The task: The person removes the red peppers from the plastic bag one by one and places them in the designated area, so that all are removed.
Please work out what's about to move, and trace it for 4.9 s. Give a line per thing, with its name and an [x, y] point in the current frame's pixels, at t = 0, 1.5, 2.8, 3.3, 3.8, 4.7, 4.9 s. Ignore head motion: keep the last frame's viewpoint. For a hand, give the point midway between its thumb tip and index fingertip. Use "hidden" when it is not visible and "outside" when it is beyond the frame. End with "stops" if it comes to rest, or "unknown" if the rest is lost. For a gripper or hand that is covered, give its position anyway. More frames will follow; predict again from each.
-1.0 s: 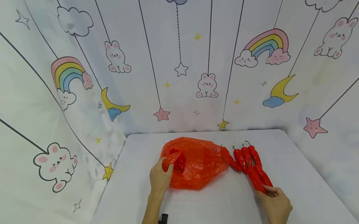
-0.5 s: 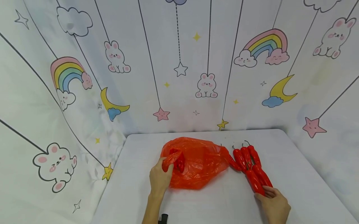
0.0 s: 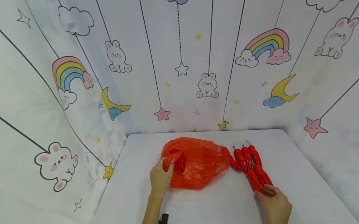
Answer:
red pepper: [181, 163] [181, 163] [181, 163] [181, 161] [181, 160] [185, 160] [187, 159]
right hand: [263, 190] [199, 164] [183, 167] [182, 166] [181, 166] [188, 166] [190, 166]

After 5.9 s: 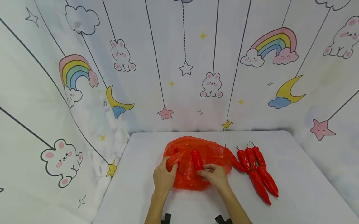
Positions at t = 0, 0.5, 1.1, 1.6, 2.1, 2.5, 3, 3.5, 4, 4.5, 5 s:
red pepper: [197, 162] [202, 165] [208, 170] [222, 174] [235, 177] [242, 179] [250, 183] [250, 185] [249, 186] stops
right hand: [202, 170] [208, 173] [214, 178] [226, 181] [238, 185] [245, 189] [253, 193] [255, 196] [259, 192] [242, 172] [217, 164]

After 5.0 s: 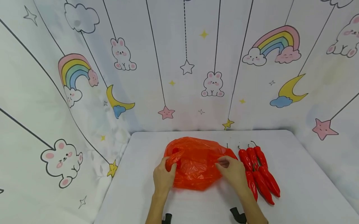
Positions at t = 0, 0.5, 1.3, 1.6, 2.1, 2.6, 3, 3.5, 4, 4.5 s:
red pepper: hidden hidden [177, 155] [178, 155] [178, 156] [180, 157] [182, 157] [186, 161] [192, 165] [199, 170]
right hand: [219, 164] [196, 162] [179, 159] [178, 161] [179, 161] [181, 160] [184, 165] [190, 168] [197, 171] [204, 178]

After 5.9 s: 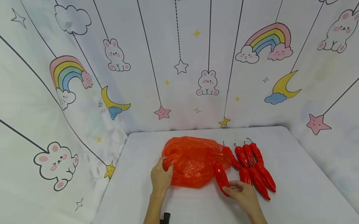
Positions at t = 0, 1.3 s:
red pepper: [222, 179] [240, 182]
right hand: [226, 186] [246, 193]

